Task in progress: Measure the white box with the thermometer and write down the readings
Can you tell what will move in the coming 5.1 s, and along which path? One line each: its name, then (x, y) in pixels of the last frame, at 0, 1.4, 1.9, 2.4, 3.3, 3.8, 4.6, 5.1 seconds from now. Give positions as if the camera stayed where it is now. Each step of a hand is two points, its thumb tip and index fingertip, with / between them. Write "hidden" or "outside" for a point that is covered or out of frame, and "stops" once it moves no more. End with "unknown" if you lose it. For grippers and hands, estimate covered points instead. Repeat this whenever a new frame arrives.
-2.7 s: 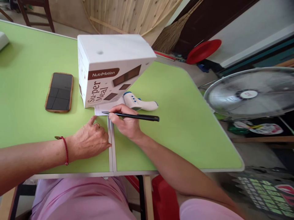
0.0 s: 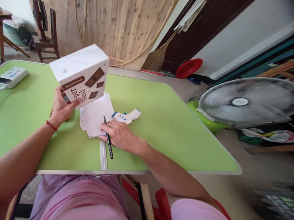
white Super Meal box: (82, 76) (95, 88) (95, 88) (95, 88) (95, 88) (95, 88) (89, 76) (92, 92)
white and blue infrared thermometer: (127, 117) (127, 117) (127, 117) (127, 117) (126, 105) (116, 108) (111, 110) (113, 116)
black pen: (108, 138) (109, 131) (107, 128) (105, 131) (79, 122) stops
stack of white notepaper: (96, 116) (101, 144) (100, 142) stops
left hand: (82, 100)/(69, 87) (108, 157)/(107, 127) (105, 156)/(103, 125) (104, 155)/(102, 125) (103, 152)/(105, 137) (102, 147)/(104, 136) (84, 95)/(76, 84) (80, 97)/(82, 93)
right hand: (100, 137)/(102, 132) (114, 127)/(106, 127) (110, 128)/(104, 127) (113, 129)/(106, 125) (121, 114)/(119, 107) (103, 121)/(103, 115) (101, 124)/(103, 118) (102, 130)/(103, 121)

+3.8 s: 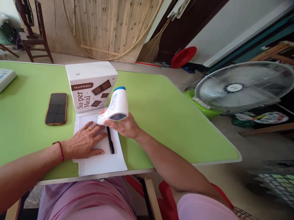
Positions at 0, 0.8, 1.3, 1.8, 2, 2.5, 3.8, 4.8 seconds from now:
white Super Meal box: (90, 87) (83, 75) (87, 92) (90, 93) (91, 93) (93, 96) stops
white and blue infrared thermometer: (115, 108) (110, 110) (112, 117) (103, 120) (105, 116) (107, 110) (106, 109) (109, 112)
left hand: (104, 148)/(105, 137) (80, 97)/(70, 85) (76, 99)/(78, 93) (87, 107)/(81, 97) (87, 108)/(81, 97) (91, 113)/(84, 99) (92, 113)/(83, 96) (91, 114)/(81, 97)
right hand: (102, 122)/(101, 116) (101, 125)/(102, 118) (102, 131)/(102, 121) (95, 137)/(96, 134) (97, 132)/(99, 130) (98, 128)/(99, 123) (98, 124)/(99, 119) (107, 130)/(102, 123)

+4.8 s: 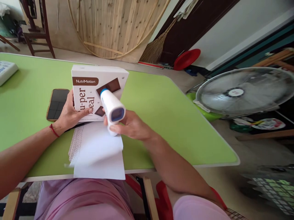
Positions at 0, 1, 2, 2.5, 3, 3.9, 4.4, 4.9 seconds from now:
white Super Meal box: (97, 92) (98, 88) (91, 85) stops
white and blue infrared thermometer: (113, 110) (128, 117) stops
black pen: (79, 125) (77, 125) (127, 133) (113, 115) (108, 119) stops
stack of white notepaper: (97, 148) (97, 148) (97, 148) (103, 149) stops
left hand: (94, 111)/(83, 93) (92, 107)/(80, 88) (88, 146)/(92, 131) (93, 152)/(92, 135) (93, 153)/(90, 139) (93, 152)/(87, 139) stops
right hand: (109, 127)/(105, 121) (94, 128)/(86, 125) (106, 124)/(105, 127) (97, 117)/(99, 118) (94, 120)/(96, 122) stops

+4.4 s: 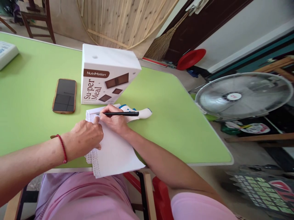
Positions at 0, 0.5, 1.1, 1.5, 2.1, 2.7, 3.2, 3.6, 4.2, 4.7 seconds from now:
white Super Meal box: (108, 74) (108, 74) (108, 74) (108, 74) (108, 74) (108, 74) (108, 74) (106, 77) (114, 143) (109, 141)
black pen: (119, 114) (119, 113) (120, 113) (120, 113) (120, 113) (124, 114) (107, 129) (101, 131) (116, 123) (126, 117)
left hand: (97, 146)/(92, 132) (97, 146)/(92, 133) (97, 145)/(93, 131) (97, 146)/(93, 132) (98, 146)/(93, 132) (97, 144)/(93, 130) (82, 104)/(74, 99) (95, 95)/(90, 75) (88, 132)/(83, 115) (94, 140)/(83, 118)
right hand: (101, 114)/(102, 116) (101, 113)/(103, 115) (101, 113)/(104, 115) (102, 112)/(105, 115) (102, 112)/(105, 115) (106, 110)/(104, 112) (117, 119)/(113, 121) (112, 128)/(107, 128) (117, 121)/(111, 121) (137, 117)/(131, 107)

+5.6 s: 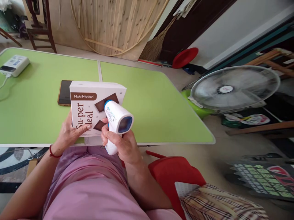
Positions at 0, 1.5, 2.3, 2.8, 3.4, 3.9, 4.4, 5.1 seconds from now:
white Super Meal box: (96, 109) (99, 115) (89, 73) (98, 74) stops
white and blue infrared thermometer: (116, 123) (126, 100) (118, 102) stops
black pen: hidden hidden (110, 110) (106, 112) (106, 93) (108, 104) stops
left hand: (93, 124)/(84, 119) (88, 133)/(84, 123) (81, 106)/(76, 96) (88, 92)/(82, 80) (89, 109)/(77, 82) unknown
right hand: (103, 133)/(101, 129) (121, 106)/(119, 98) (115, 111)/(114, 112) (118, 112)/(115, 114) (96, 104)/(94, 102) (95, 103)/(96, 104) stops

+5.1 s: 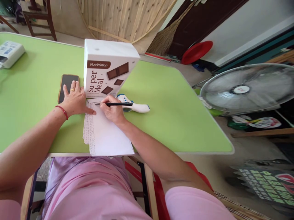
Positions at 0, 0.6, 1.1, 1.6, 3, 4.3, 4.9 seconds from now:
white Super Meal box: (109, 68) (109, 68) (109, 68) (109, 68) (109, 68) (112, 60) (110, 57)
black pen: (114, 104) (115, 104) (115, 104) (117, 103) (115, 103) (115, 118) (120, 115)
right hand: (101, 103)/(103, 106) (101, 103)/(103, 105) (102, 102)/(104, 105) (103, 102)/(105, 105) (102, 102)/(105, 105) (112, 107)/(109, 110) (114, 125)/(112, 119)

